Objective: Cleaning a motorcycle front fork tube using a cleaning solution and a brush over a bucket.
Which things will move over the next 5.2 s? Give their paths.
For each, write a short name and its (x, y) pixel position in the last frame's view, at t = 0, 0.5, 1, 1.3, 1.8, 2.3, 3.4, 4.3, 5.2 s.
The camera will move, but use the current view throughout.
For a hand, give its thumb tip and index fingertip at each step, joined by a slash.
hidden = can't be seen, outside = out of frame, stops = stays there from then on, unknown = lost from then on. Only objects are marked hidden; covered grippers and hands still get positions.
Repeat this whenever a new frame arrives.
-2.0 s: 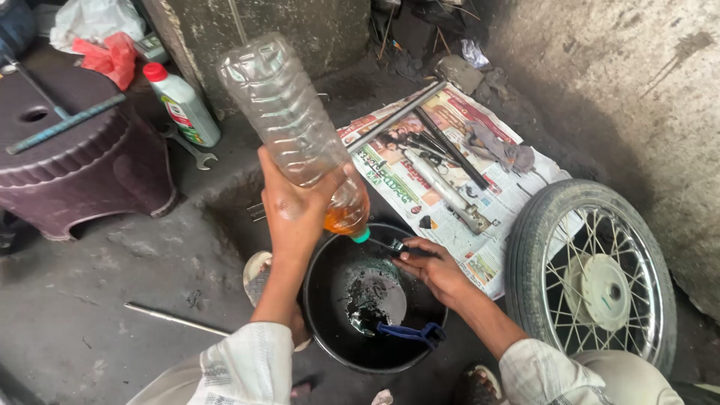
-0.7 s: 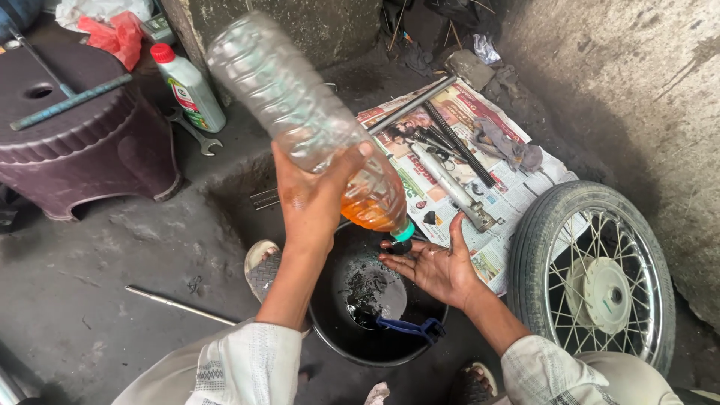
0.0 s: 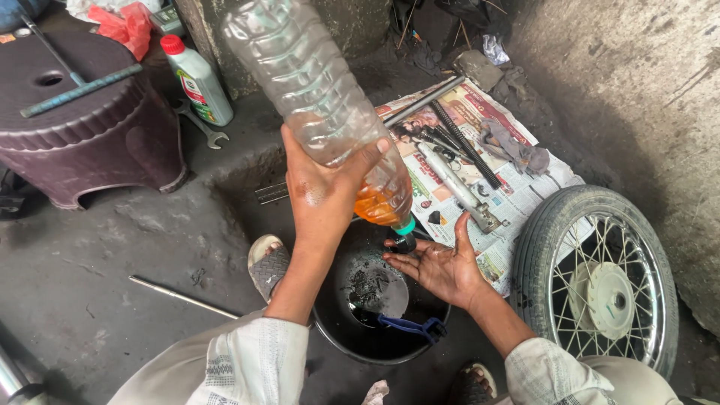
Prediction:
clear plastic bottle of orange liquid with green cap: (322, 113) (314, 107) (312, 109) (321, 113) (325, 111) (325, 109) (324, 107) (328, 106) (362, 103)
left hand: (383, 142)/(325, 116) (377, 137)/(322, 110) (375, 141)/(321, 112) (380, 145)/(329, 111) (384, 145)/(330, 112) (383, 146)/(330, 114) (380, 148)/(327, 117) (388, 147)/(329, 119) (406, 169)/(349, 124)
right hand: (474, 213)/(390, 244) (468, 211)/(408, 252) (468, 213)/(387, 247) (469, 212)/(387, 247) (465, 211)/(386, 247) (465, 211)/(387, 245) (462, 210)/(388, 244) (456, 212)/(392, 245) (425, 246)/(419, 236)

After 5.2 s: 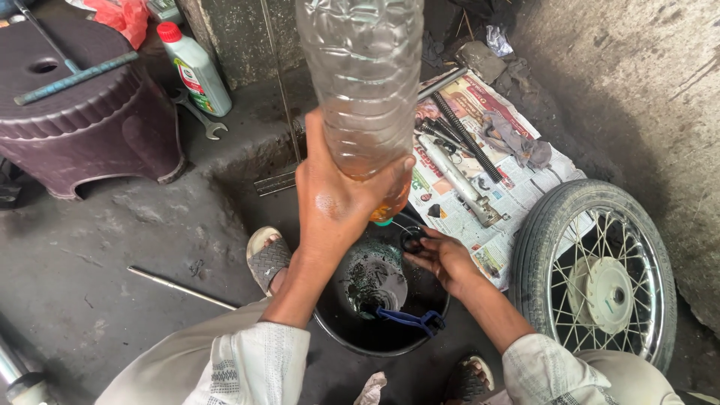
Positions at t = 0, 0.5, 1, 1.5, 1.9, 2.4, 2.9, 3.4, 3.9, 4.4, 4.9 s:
clear plastic bottle of orange liquid with green cap: (364, 90) (410, 84) (432, 83) (428, 83) (412, 85) (393, 82) (227, 105) (164, 153) (166, 117) (293, 96) (307, 80)
small black round fork cap: (413, 241) (409, 227) (414, 224) (414, 224) (414, 222) (426, 223) (426, 219) (426, 249) (407, 253) (421, 231) (428, 227)
left hand: (409, 159)/(350, 112) (425, 162)/(360, 86) (435, 168)/(370, 88) (435, 169)/(372, 80) (428, 167)/(367, 85) (434, 165)/(354, 83) (311, 125)/(243, 103) (164, 123)/(170, 126) (229, 131)/(161, 115) (358, 146)/(285, 113) (373, 146)/(294, 106)
right hand: (425, 240)/(420, 230) (417, 236)/(415, 216) (414, 237)/(417, 214) (419, 234)/(419, 212) (422, 234)/(422, 210) (420, 233)/(422, 210) (419, 237)/(422, 202) (437, 251)/(433, 253) (410, 263)/(404, 246) (427, 244)/(425, 224) (432, 224)/(429, 221)

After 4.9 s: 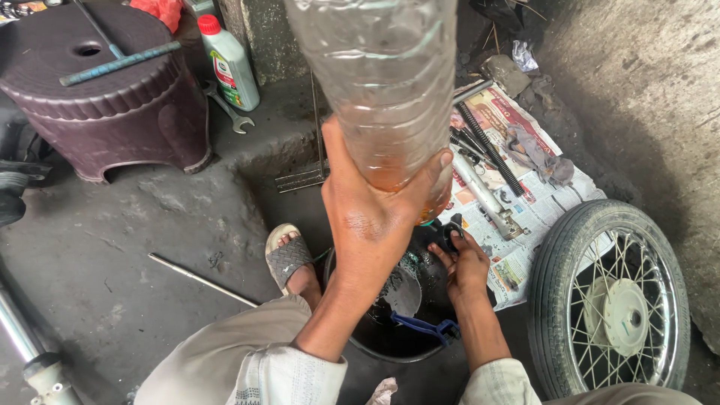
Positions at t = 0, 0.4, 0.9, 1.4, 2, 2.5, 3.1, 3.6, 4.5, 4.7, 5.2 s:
clear plastic bottle of orange liquid with green cap: (387, 90) (413, 90) (426, 91) (452, 90) (468, 92) (280, 92) (232, 113) (242, 107) (371, 90) (378, 90) (391, 92)
small black round fork cap: (449, 236) (449, 226) (452, 222) (457, 216) (454, 222) (456, 216) (458, 252) (444, 272) (448, 236) stops
left hand: (443, 157)/(370, 114) (451, 161)/(378, 100) (462, 167)/(387, 107) (465, 168)/(394, 99) (471, 177)/(409, 96) (379, 119)/(288, 92) (309, 104)/(244, 103) (304, 106)/(236, 100) (427, 148)/(354, 102) (434, 151)/(360, 100) (443, 158)/(370, 106)
right hand: (454, 234)/(450, 230) (449, 239)/(448, 224) (459, 236)/(455, 206) (456, 229)/(465, 203) (459, 233)/(462, 207) (469, 224)/(468, 196) (466, 276)/(465, 238) (437, 275)/(443, 256) (437, 243)/(444, 225) (440, 242)/(446, 220) (442, 238)/(447, 222)

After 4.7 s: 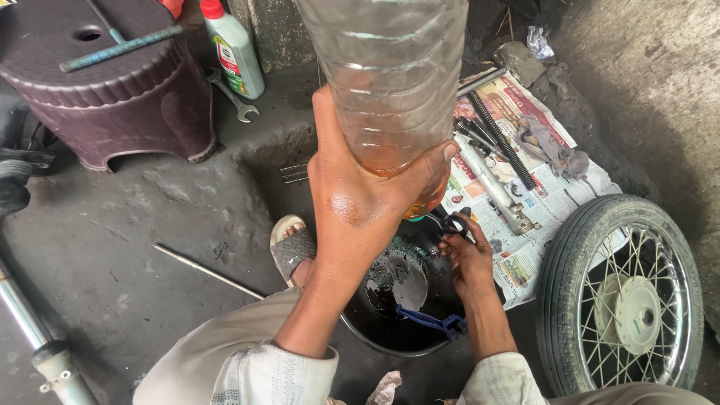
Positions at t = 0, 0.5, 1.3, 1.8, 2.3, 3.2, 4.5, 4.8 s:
clear plastic bottle of orange liquid with green cap: (391, 81) (407, 84) (431, 80) (429, 81) (427, 76) (482, 71) (470, 66) (446, 67)
left hand: (452, 149)/(372, 92) (462, 157)/(383, 98) (475, 166)/(397, 93) (471, 165)/(392, 91) (464, 153)/(388, 86) (480, 159)/(401, 75) (480, 151)/(388, 64) (476, 146)/(379, 65)
right hand: (448, 238)/(454, 216) (449, 234)/(455, 217) (446, 233)/(449, 213) (442, 238)/(449, 217) (460, 214)/(444, 218) (460, 214)/(448, 218) (458, 212)/(445, 208) (463, 206)/(447, 204)

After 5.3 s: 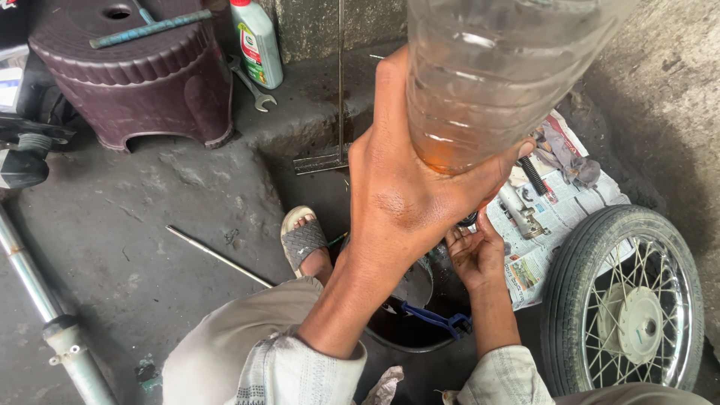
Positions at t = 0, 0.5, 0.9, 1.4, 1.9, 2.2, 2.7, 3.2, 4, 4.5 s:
clear plastic bottle of orange liquid with green cap: (489, 68) (536, 68) (534, 72) (290, 71) (218, 119) (200, 120) (223, 134) (229, 136) (243, 144) (245, 145)
small black round fork cap: (467, 219) (463, 212) (460, 206) (456, 197) (430, 247) (420, 267) (428, 293) (496, 239) (506, 216) (513, 233)
left hand: (525, 150)/(437, 58) (528, 162)/(452, 61) (524, 170)/(446, 62) (338, 61)/(261, 57) (192, 84)/(231, 82) (174, 87)/(211, 86) (195, 94)/(232, 98) (219, 97)/(248, 101) (252, 101)/(270, 111) (250, 102)/(269, 114)
right hand: (482, 206)/(464, 201) (475, 213)/(479, 200) (477, 213)/(484, 203) (445, 213)/(449, 181) (454, 242)/(458, 234) (413, 283)/(413, 258) (420, 303)/(425, 282) (484, 239)/(498, 222) (488, 224)/(511, 214) (497, 242)/(521, 234)

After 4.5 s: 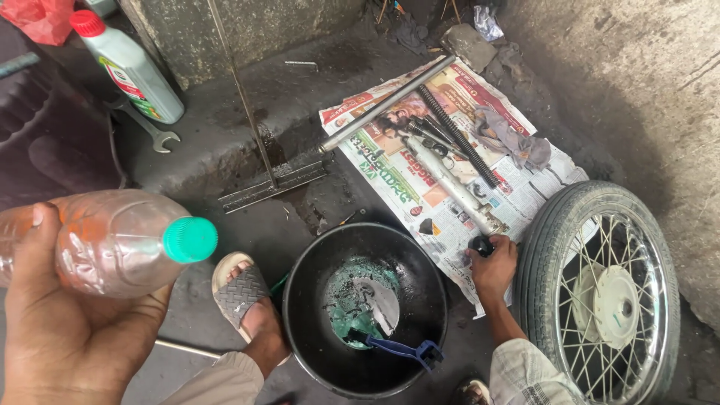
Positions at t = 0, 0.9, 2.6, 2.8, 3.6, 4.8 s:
clear plastic bottle of orange liquid with green cap: (92, 242) (91, 242) outside outside outside outside
crumpled off-white rag: hidden hidden hidden hidden (404, 369) (394, 302)
left hand: (31, 213)/(105, 201) (30, 213)/(98, 203) (277, 300)/(288, 291) (290, 341)/(295, 324) outside/(405, 366) (398, 314)/(390, 295)
right hand: (467, 252)/(492, 240) (437, 288)/(440, 304) unknown

